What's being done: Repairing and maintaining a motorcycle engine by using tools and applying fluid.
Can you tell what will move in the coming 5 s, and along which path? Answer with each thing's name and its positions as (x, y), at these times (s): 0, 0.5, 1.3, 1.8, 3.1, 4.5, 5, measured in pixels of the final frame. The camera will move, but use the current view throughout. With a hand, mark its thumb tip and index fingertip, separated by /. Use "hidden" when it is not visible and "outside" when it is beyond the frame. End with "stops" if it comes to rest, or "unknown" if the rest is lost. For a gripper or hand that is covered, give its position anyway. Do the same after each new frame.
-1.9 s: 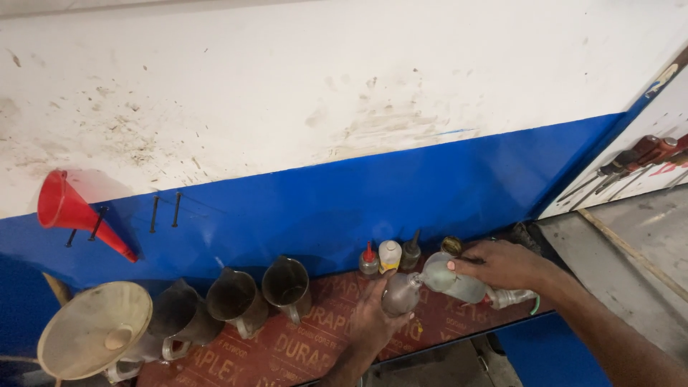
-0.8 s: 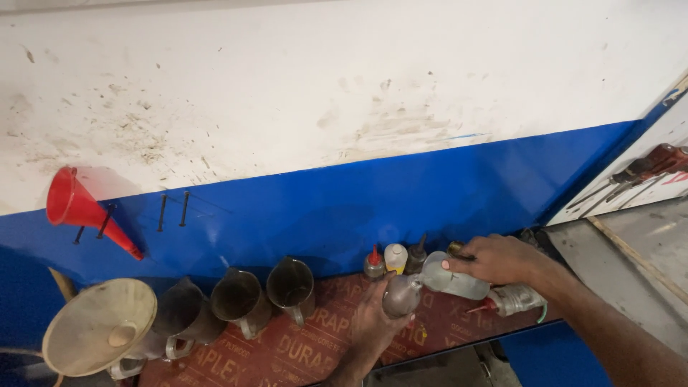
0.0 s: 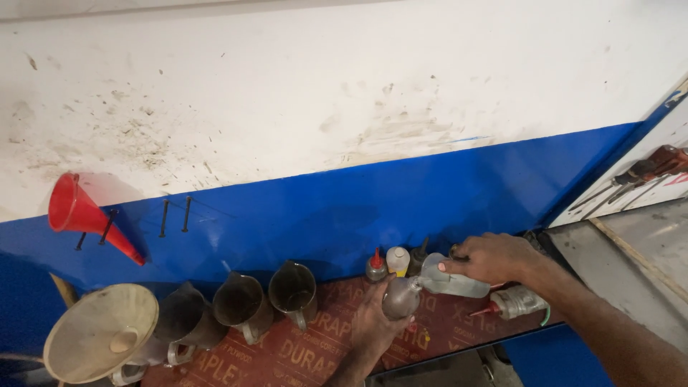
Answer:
small clear measuring cup: (453, 277) (453, 277) (461, 284) (464, 286) (456, 283) (448, 276) (446, 274)
right hand: (438, 267)/(455, 263) (437, 266)/(454, 263) (439, 270)/(459, 261) (440, 272)/(458, 264) (428, 268)/(453, 268) (422, 264)/(444, 261) (420, 263)/(443, 258)

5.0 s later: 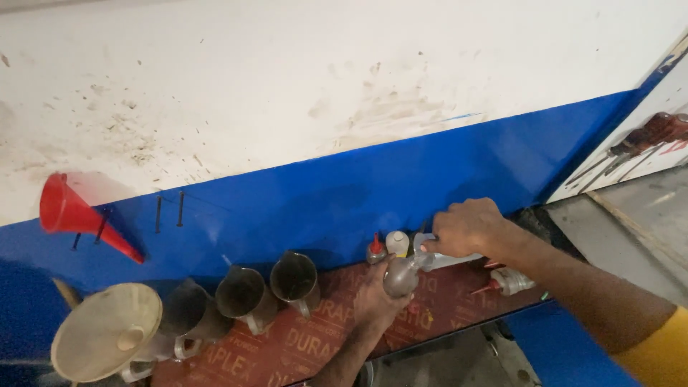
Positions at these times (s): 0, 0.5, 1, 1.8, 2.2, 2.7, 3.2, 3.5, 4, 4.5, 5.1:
clear plastic bottle: (401, 278) (400, 279) (399, 280) (395, 282) (387, 283) (344, 296) (340, 303) (341, 300) (352, 292) (367, 295) (390, 321)
small clear measuring cup: (442, 254) (437, 255) (431, 256) (415, 260) (402, 257) (372, 273) (353, 263) stops
red bottle cap: hidden hidden hidden hidden hidden hidden hidden (418, 321) (406, 302) (388, 275) (405, 302)
left hand: (415, 298)/(392, 255) (414, 298)/(391, 257) (414, 299)/(391, 257) (410, 304)/(387, 262) (404, 302)/(379, 263) (363, 308)/(332, 278) (360, 316)/(324, 287) (361, 314)/(331, 286) (373, 307)/(343, 276) (380, 315)/(354, 276) (410, 338)/(372, 308)
right hand: (417, 245)/(440, 239) (414, 248)/(436, 239) (410, 250)/(435, 240) (405, 249)/(419, 257) (393, 254)/(417, 253) (381, 271)/(384, 276) (405, 288)/(408, 285) (419, 315)/(411, 300) (405, 293)/(406, 284) (395, 286)/(380, 273) (400, 301)/(422, 294)

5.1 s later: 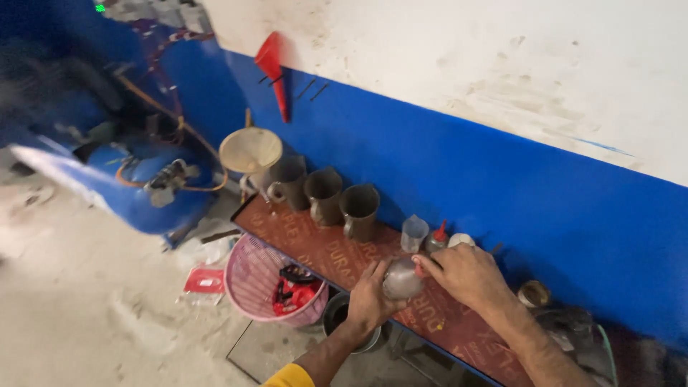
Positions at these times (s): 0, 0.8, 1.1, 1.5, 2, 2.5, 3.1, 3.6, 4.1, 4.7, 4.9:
clear plastic bottle: (402, 279) (316, 350) outside outside outside outside hidden hidden hidden hidden hidden
red bottle cap: (420, 269) (331, 335) outside outside outside outside hidden hidden hidden hidden hidden
left hand: (406, 304)/(396, 260) (333, 377)/(308, 328) outside/(316, 377) outside outside outside unknown
right hand: (415, 260)/(439, 275) (334, 361)/(338, 322) outside outside outside outside unknown

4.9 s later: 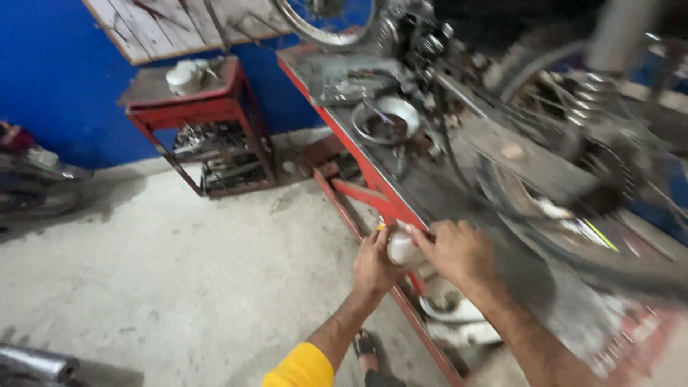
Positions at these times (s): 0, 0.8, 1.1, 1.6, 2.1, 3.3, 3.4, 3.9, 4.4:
clear plastic bottle: (403, 248) (386, 163) (416, 125) (433, 19) (423, 13) (446, 66) (433, 48) (414, 43) (401, 73)
red bottle cap: hidden (380, 156) (398, 90) outside (416, 8) (436, 50) (425, 38) (405, 32) (406, 49)
left hand: (410, 263)/(397, 224) (348, 139)/(355, 125) (350, 86)/(357, 84) (417, 55)/(433, 15) (405, 54)/(431, 16) (386, 85)/(403, 85) (383, 88)/(397, 89) (374, 108)/(383, 109) (365, 117)/(376, 118)
right hand: (413, 225)/(436, 236) (406, 151)/(392, 153) (421, 127)/(421, 130) (422, 18)/(445, 14) (418, 11)/(418, 28) (430, 75)/(448, 74) (430, 41)/(439, 58) (413, 42)/(421, 41) (396, 64)/(403, 90)

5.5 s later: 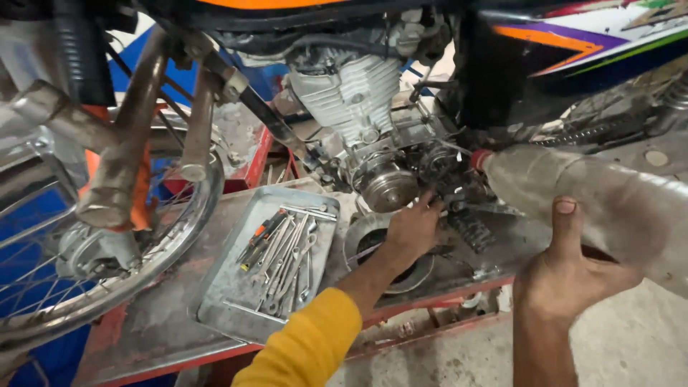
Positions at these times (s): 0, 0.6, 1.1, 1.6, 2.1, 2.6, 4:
clear plastic bottle: (591, 204) (540, 57) (489, 35) (480, 81) (507, 119) (505, 165) (569, 216)
red bottle cap: (479, 160) (413, 60) (352, 44) (349, 92) (393, 137) (393, 173) (469, 193)
left hand: (441, 231)/(443, 206) (350, 147)/(327, 111) (352, 117)/(297, 80) (353, 150)/(316, 111) (362, 205)/(347, 174) (371, 226)/(359, 195) (381, 286)/(379, 312)
right hand: (568, 197)/(650, 215) (559, 69)/(613, 76) (478, 41)/(556, 24) (451, 84)/(507, 73) (480, 121)/(519, 118) (476, 164)/(544, 157) (544, 207)/(606, 228)

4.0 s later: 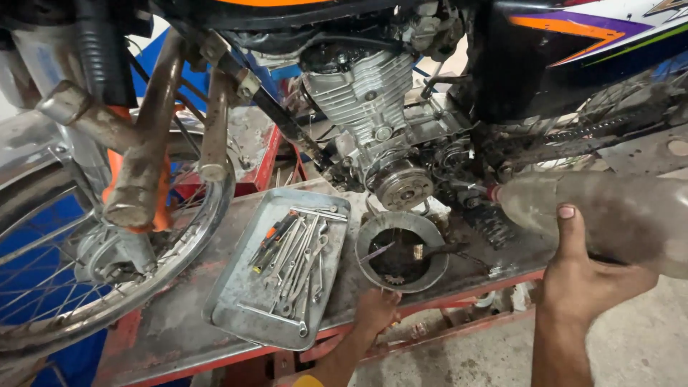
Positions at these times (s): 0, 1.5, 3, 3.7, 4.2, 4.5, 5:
clear plastic bottle: (602, 215) (498, 314) (402, 265) (398, 267) (382, 269) stops
red bottle cap: (493, 193) (478, 286) (342, 291) (340, 291) (340, 298) (354, 304) (332, 299)
left hand: (399, 289)/(397, 317) (363, 310)/(370, 316) (335, 270)/(343, 309) (342, 287)/(346, 289) (345, 288)/(352, 314) (348, 296)/(359, 303) (345, 310)/(327, 288)
right hand: (574, 206)/(644, 227) (505, 316)/(497, 310) (396, 265)/(402, 269) (395, 265)/(401, 270) (382, 259)/(383, 271) (388, 259)/(386, 271) (395, 281)/(400, 273)

